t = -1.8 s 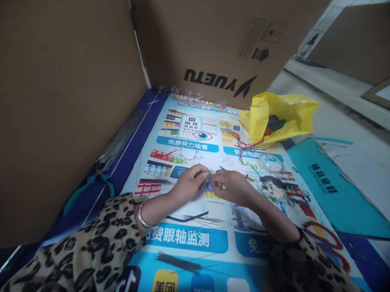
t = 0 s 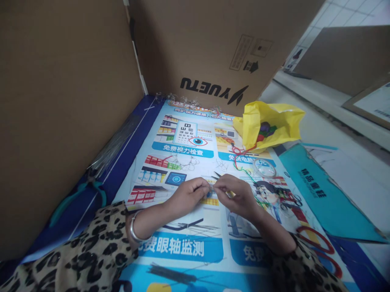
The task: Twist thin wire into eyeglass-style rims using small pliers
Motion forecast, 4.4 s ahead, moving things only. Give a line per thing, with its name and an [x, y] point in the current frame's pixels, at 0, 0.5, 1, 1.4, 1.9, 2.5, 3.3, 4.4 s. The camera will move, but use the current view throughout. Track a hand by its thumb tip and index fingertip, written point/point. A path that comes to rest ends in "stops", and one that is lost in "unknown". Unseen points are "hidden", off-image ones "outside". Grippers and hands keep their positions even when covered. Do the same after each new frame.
thin silver wire piece: [212, 187] [212, 187] [212, 187] [208, 184] [206, 182] [204, 179] [204, 180] [209, 187]
left hand: [208, 188]/[210, 196] [209, 191]/[209, 197] [210, 190]/[210, 193] [204, 183]/[205, 185] [204, 183]/[205, 185] [201, 180]/[202, 184] [201, 179]/[202, 183] [208, 188]/[209, 192]
right hand: [217, 189]/[215, 193] [216, 188]/[217, 193] [215, 188]/[217, 193] [212, 188]/[211, 191] [207, 191]/[210, 197] [207, 188]/[207, 192] [208, 189]/[208, 190] [213, 185]/[213, 187]

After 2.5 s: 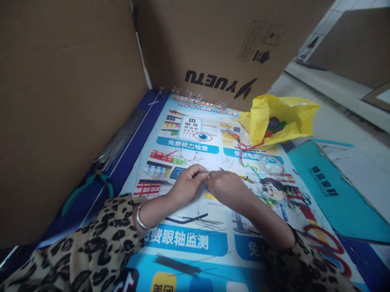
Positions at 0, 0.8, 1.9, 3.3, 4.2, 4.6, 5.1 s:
thin silver wire piece: [208, 174] [209, 175] [214, 182] [215, 180] [208, 178] stops
left hand: [206, 175]/[207, 179] [206, 174]/[206, 178] [213, 184]/[214, 187] [214, 183]/[215, 186] [205, 176]/[205, 182] stops
right hand: [212, 183]/[212, 187] [212, 185]/[212, 186] [218, 180]/[218, 183] [218, 179]/[218, 182] [212, 186]/[215, 193] [213, 185]/[215, 188] [211, 185]/[212, 189]

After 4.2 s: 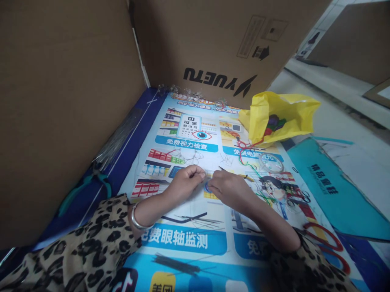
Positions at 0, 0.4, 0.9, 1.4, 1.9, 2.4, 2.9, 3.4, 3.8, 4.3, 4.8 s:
thin silver wire piece: [207, 177] [207, 175] [206, 174] [207, 174] [213, 179] [217, 186] [217, 188] [215, 185] [216, 184] stops
left hand: [205, 175]/[204, 181] [205, 174]/[204, 179] [205, 174]/[204, 179] [205, 175]/[205, 180] [210, 179]/[210, 182] [217, 189]/[216, 192] [216, 189]/[215, 193] [214, 188]/[213, 191] [215, 186]/[212, 187] [215, 186]/[213, 190] [211, 184]/[214, 189]
right hand: [211, 185]/[214, 192] [212, 184]/[214, 187] [210, 184]/[212, 188] [210, 184]/[212, 187] [216, 183]/[218, 186] [222, 183]/[222, 187] [220, 185]/[221, 189] [219, 183]/[220, 188] stops

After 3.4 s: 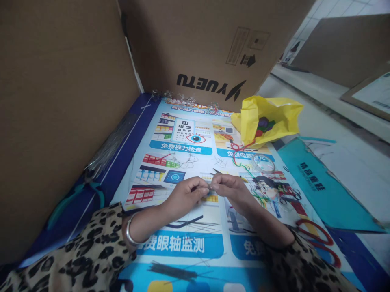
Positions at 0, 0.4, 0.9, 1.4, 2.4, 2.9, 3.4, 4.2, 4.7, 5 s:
thin silver wire piece: [210, 187] [210, 187] [210, 186] [209, 184] [204, 178] stops
left hand: [209, 190]/[208, 193] [209, 188]/[207, 189] [210, 188]/[208, 193] [205, 187]/[208, 191] [200, 180]/[202, 181] stops
right hand: [213, 185]/[214, 190] [213, 188]/[213, 190] [214, 188]/[212, 192] [214, 186]/[212, 191] [205, 186]/[208, 191] [205, 185]/[207, 188] [205, 184]/[206, 187] [206, 184]/[208, 188] stops

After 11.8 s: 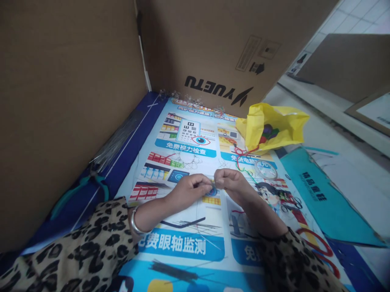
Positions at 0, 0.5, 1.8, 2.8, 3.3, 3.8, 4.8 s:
right hand: [217, 180]/[220, 183] [217, 180]/[219, 183] [214, 182]/[215, 184] [211, 183]/[213, 183] [212, 183]/[214, 185] [213, 178]/[214, 182] [209, 187]/[213, 189]

